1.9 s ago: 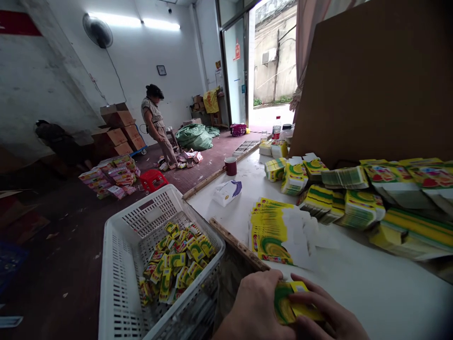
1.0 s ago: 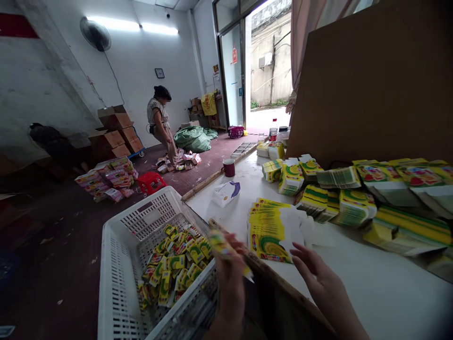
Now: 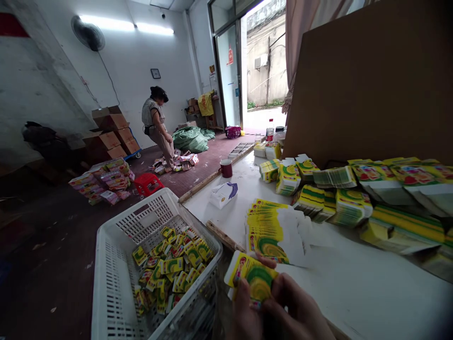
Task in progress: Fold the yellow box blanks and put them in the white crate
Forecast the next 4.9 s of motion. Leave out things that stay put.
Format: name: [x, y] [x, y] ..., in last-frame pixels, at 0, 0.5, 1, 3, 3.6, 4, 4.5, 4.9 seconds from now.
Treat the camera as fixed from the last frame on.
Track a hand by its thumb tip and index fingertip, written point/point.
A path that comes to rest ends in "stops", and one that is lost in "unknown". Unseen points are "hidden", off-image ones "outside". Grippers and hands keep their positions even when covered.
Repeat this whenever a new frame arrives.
yellow carton box: [253, 279] [255, 287] [268, 269] [284, 305] [288, 293] [291, 298] [296, 300] [296, 300]
left hand: [238, 274]/[259, 262] [246, 273]/[256, 274] unknown

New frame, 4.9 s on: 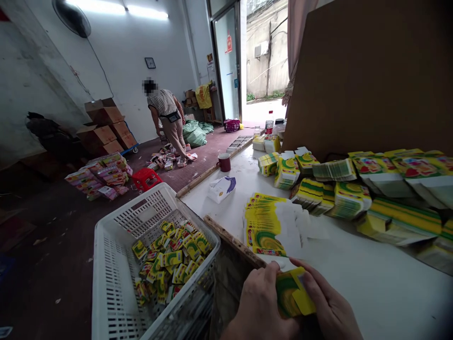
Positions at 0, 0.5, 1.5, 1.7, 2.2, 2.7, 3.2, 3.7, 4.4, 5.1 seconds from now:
yellow carton box: [269, 243] [269, 243] [267, 240] [269, 242] [247, 260] [250, 263] [260, 255] [273, 280] [281, 275] [282, 281]
left hand: [301, 325]/[281, 268] [309, 326]/[281, 266] [234, 240]/[235, 238] [241, 243]/[239, 238] [240, 254]/[250, 243] unknown
right hand: [305, 272]/[292, 262] [304, 277]/[303, 257] [275, 251]/[277, 244] [277, 250]/[278, 246] [265, 273]/[273, 271] [259, 281]/[264, 272] [268, 268]/[264, 271] [286, 305]/[271, 288] [301, 277]/[271, 271] [289, 285]/[279, 255]

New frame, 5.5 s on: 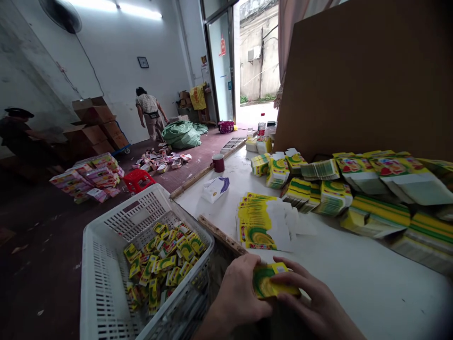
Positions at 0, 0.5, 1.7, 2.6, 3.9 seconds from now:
yellow carton box: [260, 238] [259, 237] [251, 252] [279, 279] [264, 270]
left hand: [273, 304]/[266, 272] [203, 229]/[212, 229] [240, 249]/[246, 243] [289, 313]/[268, 251] [271, 295]/[257, 255]
right hand: [279, 290]/[269, 281] [270, 243]/[269, 237] [262, 263]/[257, 256] [284, 259]/[273, 264] [270, 282]/[257, 273]

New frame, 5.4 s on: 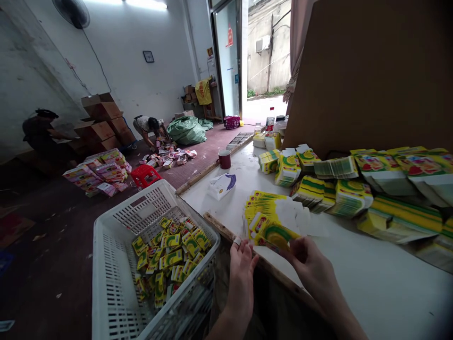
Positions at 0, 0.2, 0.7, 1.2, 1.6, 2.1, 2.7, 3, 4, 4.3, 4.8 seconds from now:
yellow carton box: [275, 236] [247, 267] [258, 271] [249, 271] [272, 265] [286, 278] [281, 292] [278, 278] hidden hidden hidden
yellow carton box: hidden [270, 236] [270, 236] [270, 236] [270, 236] [270, 236] [270, 236] [270, 236] [269, 236] [263, 238] [249, 271]
left hand: [245, 245]/[246, 237] [237, 257]/[254, 249] [244, 262]/[263, 255] [238, 261]/[250, 260] [258, 255]/[258, 244] [298, 314]/[275, 259] [298, 311]/[289, 274] [291, 303]/[274, 260] [235, 242]/[240, 240] [243, 251]/[246, 237] [232, 261]/[258, 258]
right hand: [278, 249]/[290, 253] [260, 286]/[274, 287] [266, 295]/[280, 301] [257, 300]/[264, 291] [289, 275]/[283, 274] [303, 281]/[319, 245] [284, 293]/[270, 263] [283, 292]/[272, 259] [280, 245]/[279, 243] [271, 252]/[282, 258] [258, 297]/[269, 302]

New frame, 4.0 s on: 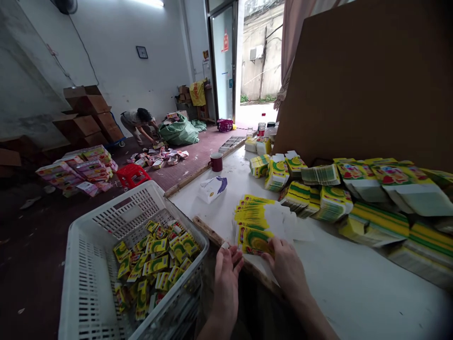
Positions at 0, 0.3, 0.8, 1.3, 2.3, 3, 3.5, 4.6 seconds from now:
yellow carton box: [258, 242] [253, 245] [238, 282] [246, 273] [267, 256] [259, 276] [279, 307] [274, 298]
left hand: [225, 248]/[230, 246] [233, 259]/[236, 243] [221, 270]/[248, 266] unknown
right hand: [269, 250]/[268, 248] [261, 259]/[271, 265] [246, 308]/[257, 313] [252, 295]/[257, 282] [276, 278]/[271, 272] [270, 287]/[267, 297] [288, 301]/[300, 261] [277, 309]/[259, 284]

